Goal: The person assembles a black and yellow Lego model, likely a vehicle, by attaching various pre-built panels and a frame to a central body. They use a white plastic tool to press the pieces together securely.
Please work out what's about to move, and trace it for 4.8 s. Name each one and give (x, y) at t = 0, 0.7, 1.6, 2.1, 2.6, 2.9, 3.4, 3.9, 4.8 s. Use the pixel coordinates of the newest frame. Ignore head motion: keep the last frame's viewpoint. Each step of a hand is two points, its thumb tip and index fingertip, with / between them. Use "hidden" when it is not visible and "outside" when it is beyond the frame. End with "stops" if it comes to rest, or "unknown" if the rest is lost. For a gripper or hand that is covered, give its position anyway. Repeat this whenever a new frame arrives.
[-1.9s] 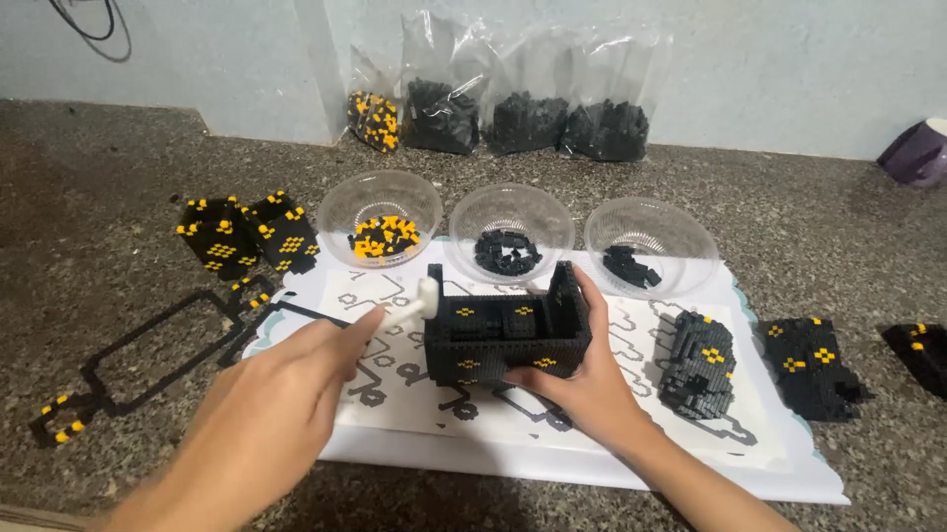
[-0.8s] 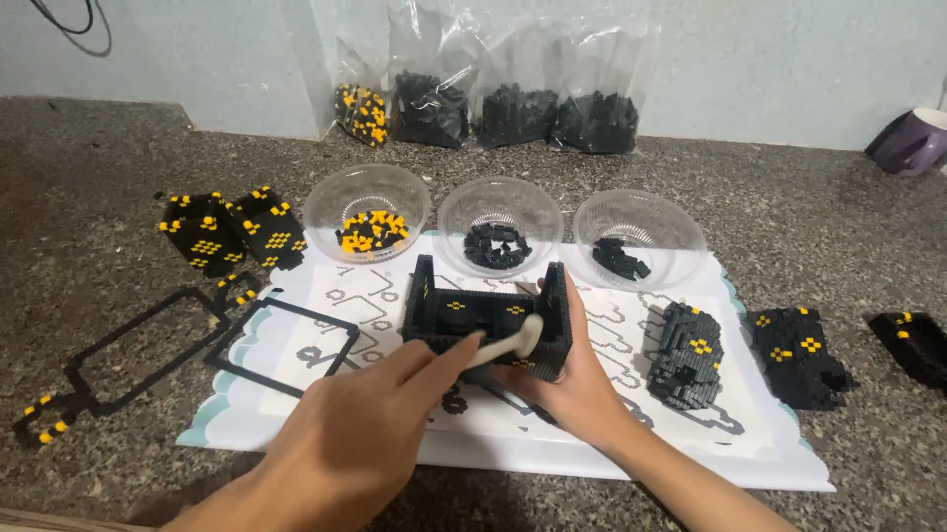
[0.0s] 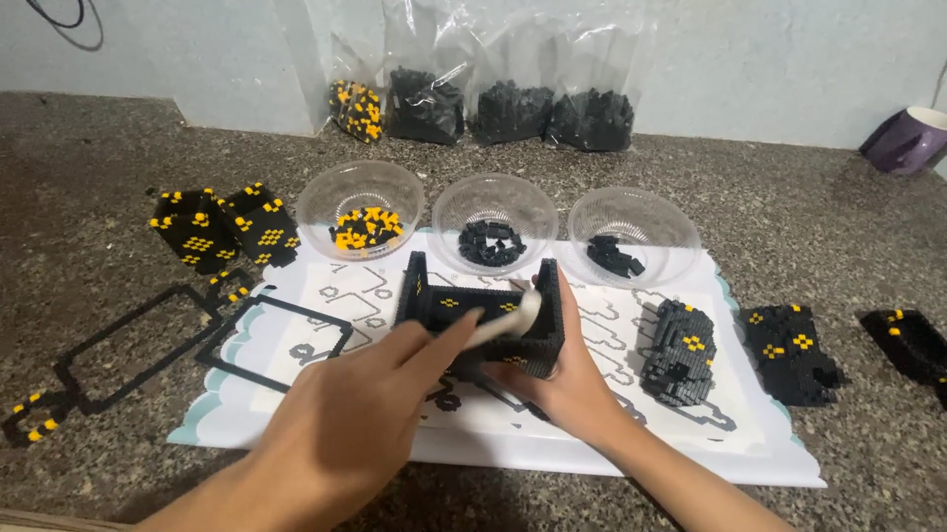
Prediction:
small white plastic hammer: (509, 321) (531, 324) (544, 322) (518, 323) (481, 346) (499, 348) (513, 327) (534, 314) (520, 302)
left hand: (412, 390)/(468, 314) (431, 396)/(492, 320) (447, 397)/(511, 317) (434, 392)/(486, 324) (392, 414)/(449, 347) (397, 415)/(465, 348) (412, 399)/(481, 327) (447, 379)/(504, 310) (443, 359)/(494, 300)
right hand: (489, 373)/(540, 259) (496, 372)/(557, 265) (497, 373)/(562, 269) (508, 385)/(534, 270) (471, 399)/(570, 284) (470, 407)/(569, 283) (470, 408)/(573, 284) (471, 407)/(572, 289) (475, 408)/(567, 295)

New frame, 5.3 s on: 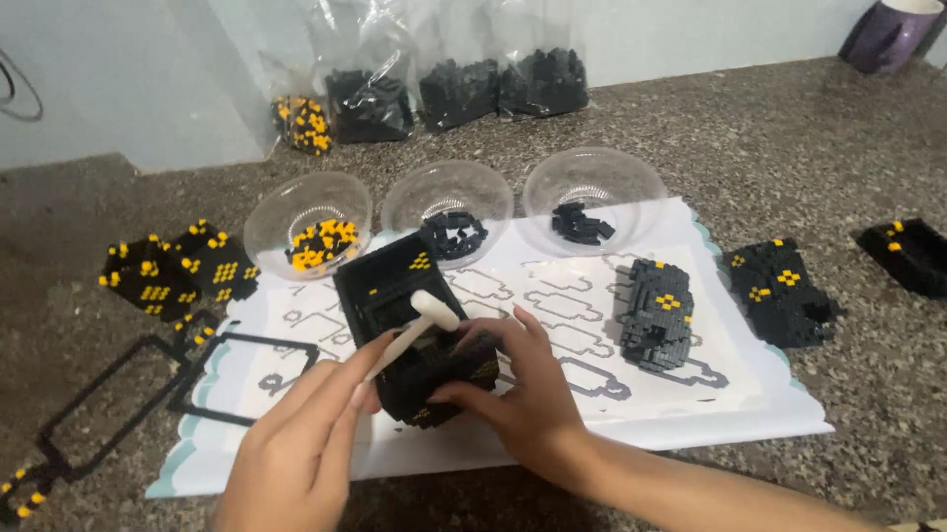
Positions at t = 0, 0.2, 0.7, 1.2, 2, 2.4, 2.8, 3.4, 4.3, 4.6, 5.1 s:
black and yellow brick box: (414, 328) (420, 333) (415, 325) (369, 344) (374, 340) (371, 338) (379, 339) (435, 326) (465, 282) (458, 284) (467, 287)
small white plastic hammer: (417, 325) (409, 318) (420, 367) (365, 377) (360, 404) (363, 380) (249, 378) (297, 268) (335, 228) (332, 229) (347, 229)
left hand: (361, 397)/(388, 336) (353, 393)/(385, 332) (342, 460)/(388, 373) (296, 470)/(336, 376) (290, 494)/(324, 405) (291, 473)/(347, 377) (308, 431)/(307, 412) (377, 360)/(389, 285) (410, 311)/(405, 248) (407, 320)/(396, 264) (409, 322)/(378, 295)
right hand: (437, 391)/(463, 340) (439, 400)/(472, 361) (451, 389)/(451, 382) (372, 411)/(374, 411) (382, 402)/(388, 411) (365, 409)/(369, 392) (409, 443)/(457, 252) (522, 362)/(559, 238) (503, 296)/(506, 258) (493, 302)/(499, 245) (501, 300)/(506, 270)

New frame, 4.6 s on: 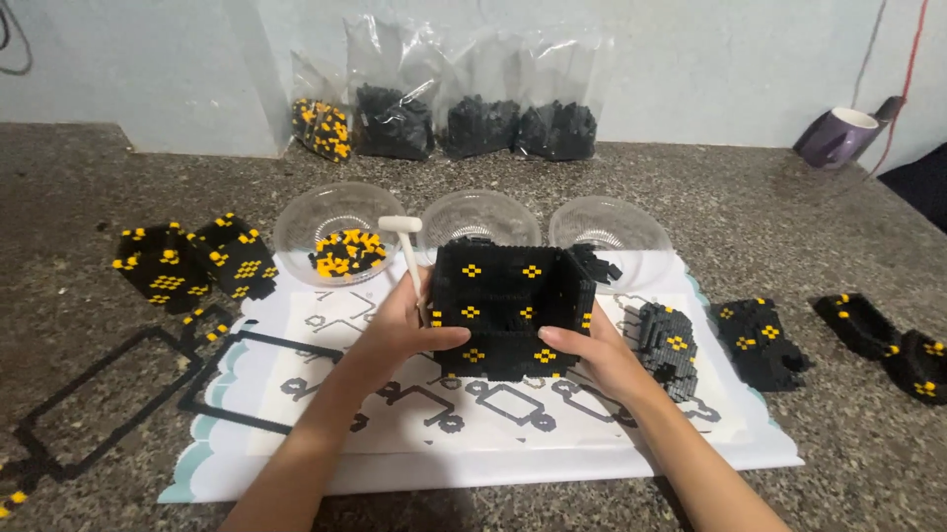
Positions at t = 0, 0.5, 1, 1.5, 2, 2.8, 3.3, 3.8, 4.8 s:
black and yellow brick box: (511, 312) (515, 315) (493, 332) (487, 331) (485, 333) (490, 336) (489, 332) (494, 336) (512, 301)
small white plastic hammer: (407, 248) (422, 250) (428, 243) (440, 254) (452, 258) (494, 262) (516, 262) (541, 263) hidden
left hand: (475, 342)/(457, 287) (476, 344)/(441, 315) (407, 257)/(420, 260) (410, 262)/(421, 255) (421, 270)/(435, 258) (466, 280)/(478, 270) (486, 276)/(505, 256) (509, 278)/(525, 256) (387, 398)/(389, 378)
right hand: (538, 332)/(540, 279) (540, 330)/(537, 301) (507, 340)/(514, 297) (506, 384)/(526, 281) (508, 396)/(534, 279) (506, 403)/(525, 287) (507, 400)/(523, 291) (505, 403)/(525, 291) (523, 350)/(576, 269)

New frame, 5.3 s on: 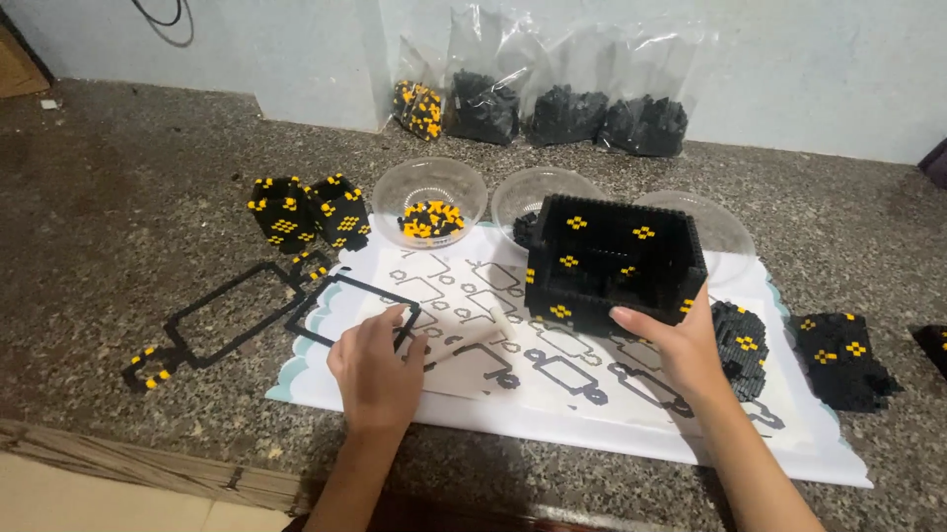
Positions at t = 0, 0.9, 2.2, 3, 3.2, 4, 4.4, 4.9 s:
black and yellow brick box: (611, 267) (580, 298) (586, 299) (630, 264) (629, 264) (626, 269) (598, 309) (602, 315)
small white plastic hammer: hidden hidden hidden hidden (472, 337) (428, 272) (424, 267) (418, 271)
left hand: (421, 336)/(403, 312) (402, 342)/(404, 316) (402, 342)/(403, 319) (424, 343)/(406, 326) (443, 342)/(430, 327) (397, 274)/(410, 268) (392, 270)/(403, 264) (438, 351)/(402, 308)
right hand: (618, 312)/(657, 252) (590, 354)/(627, 262) (596, 367)/(610, 281) (639, 333)/(656, 267) (635, 328)/(652, 258) (634, 331)/(647, 264) (618, 373)/(621, 290) (619, 375)/(616, 306)

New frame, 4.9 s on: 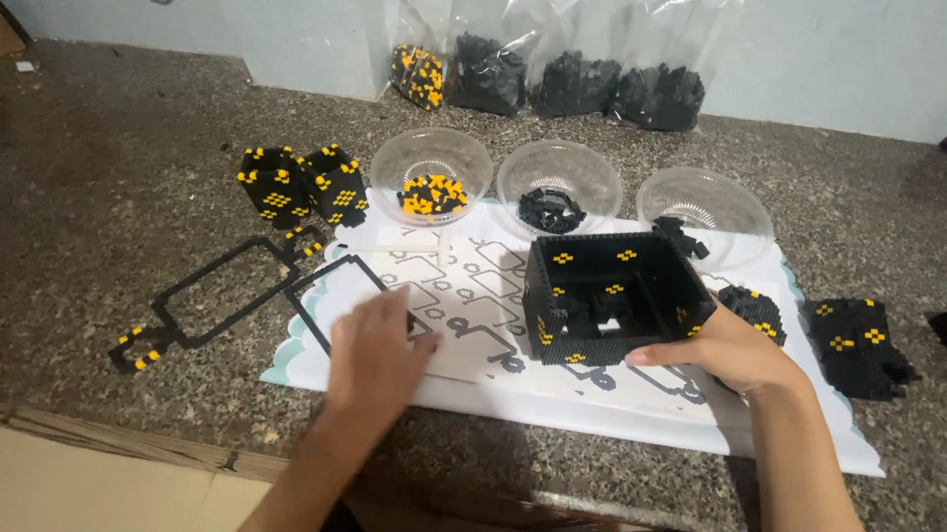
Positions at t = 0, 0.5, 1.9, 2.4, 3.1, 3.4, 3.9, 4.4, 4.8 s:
plain black rectangular brick frame: (352, 306) (349, 307) (363, 297) (368, 296) (333, 285) (359, 305) (362, 306) (380, 312) (390, 303)
left hand: (441, 332)/(403, 287) (406, 341)/(402, 310) (413, 339)/(417, 328) (418, 341)/(419, 328) (369, 320)/(371, 296) (409, 333)/(410, 311) (387, 359)/(394, 330) (395, 362)/(404, 342) (401, 354)/(410, 335)
right hand: (634, 361)/(630, 288) (630, 357)/(643, 261) (647, 340)/(665, 246) (649, 314)/(685, 225) (623, 320)/(724, 257) (624, 360)/(774, 300) (427, 351)/(402, 321) (428, 358)/(414, 335) (436, 349)/(420, 332)

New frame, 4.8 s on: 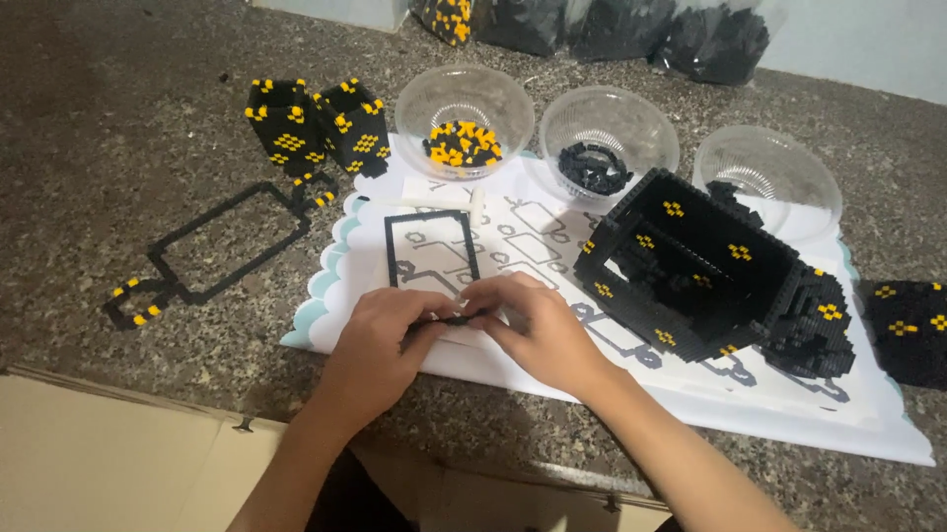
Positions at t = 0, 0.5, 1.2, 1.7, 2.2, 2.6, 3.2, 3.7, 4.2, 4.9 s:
left hand: (441, 325)/(452, 305) (441, 324)/(456, 306) (444, 323)/(459, 310) (441, 324)/(452, 307) (443, 326)/(454, 309) (445, 323)/(454, 309) (440, 323)/(449, 309) (440, 322)/(449, 309) (441, 325)/(452, 316) (384, 204)/(392, 198)

